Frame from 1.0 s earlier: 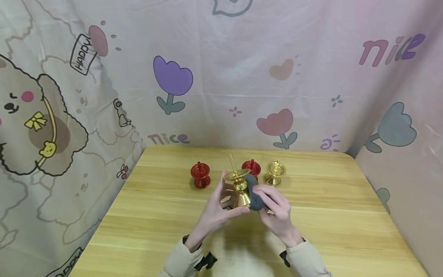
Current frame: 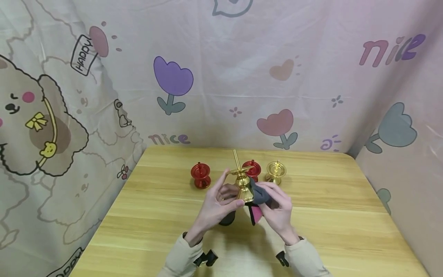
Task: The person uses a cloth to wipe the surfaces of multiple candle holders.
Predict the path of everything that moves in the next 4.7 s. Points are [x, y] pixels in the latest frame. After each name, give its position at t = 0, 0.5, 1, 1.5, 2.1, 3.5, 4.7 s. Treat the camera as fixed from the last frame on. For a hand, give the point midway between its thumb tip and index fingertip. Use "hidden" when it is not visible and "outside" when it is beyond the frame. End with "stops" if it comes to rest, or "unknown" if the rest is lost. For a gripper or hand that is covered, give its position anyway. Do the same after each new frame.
left hand: [232, 185] [232, 187] [235, 187] [232, 184] [233, 184] [243, 191] [236, 186]

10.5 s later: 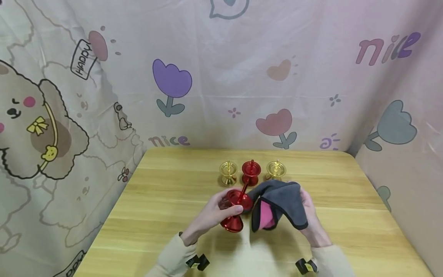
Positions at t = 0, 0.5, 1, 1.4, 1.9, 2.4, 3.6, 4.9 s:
red candle holder: [237, 208] [246, 193] [244, 198] [247, 201] [245, 200] [245, 200] [248, 200] [249, 202]
left hand: [238, 199] [248, 188] [249, 196] [252, 199] [249, 198] [250, 199] [253, 199] [249, 186]

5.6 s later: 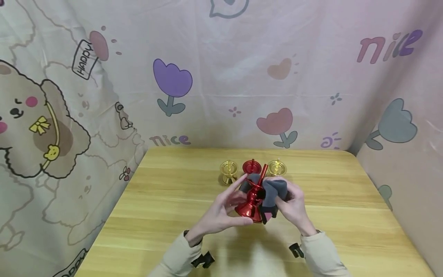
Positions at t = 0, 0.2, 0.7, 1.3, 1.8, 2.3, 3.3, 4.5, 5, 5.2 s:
red candle holder: [254, 197] [256, 195] [253, 191] [251, 190] [248, 187] [248, 186] [250, 191] [249, 191] [251, 193] [249, 189]
gray and pink cloth: [272, 195] [274, 193] [272, 190] [269, 190] [266, 186] [266, 187] [267, 193] [265, 191] [270, 191] [267, 188]
left hand: [247, 199] [246, 198] [244, 191] [243, 192] [244, 191] [243, 187] [246, 194] [245, 196] [243, 193] [244, 192]

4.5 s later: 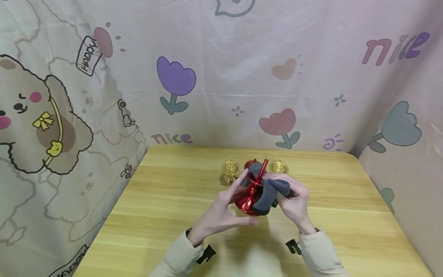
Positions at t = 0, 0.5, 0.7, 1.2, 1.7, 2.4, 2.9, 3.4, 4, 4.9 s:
gray and pink cloth: [269, 192] [273, 192] [271, 188] [273, 186] [263, 200] stops
left hand: [249, 196] [246, 193] [247, 192] [242, 186] stops
right hand: [266, 186] [264, 187] [267, 183] [278, 174] [260, 191] [261, 189] stops

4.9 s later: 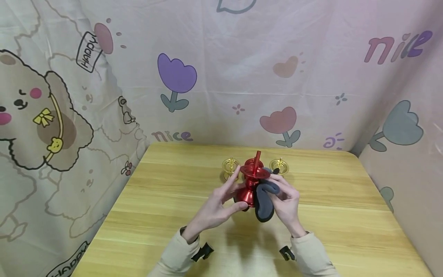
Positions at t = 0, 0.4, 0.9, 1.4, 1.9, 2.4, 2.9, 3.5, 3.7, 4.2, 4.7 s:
red candle holder: [251, 183] [250, 181] [252, 182] [251, 183] [250, 183] [250, 183] [249, 184] [249, 182] [248, 180] [243, 178] [247, 179]
left hand: [241, 186] [241, 185] [240, 185] [241, 187] [240, 186] [240, 187] [240, 189] [239, 187] [236, 184] [232, 182] [235, 184]
right hand: [260, 186] [259, 186] [262, 186] [260, 187] [260, 187] [258, 187] [258, 187] [259, 187] [257, 190] [252, 204] [256, 197]

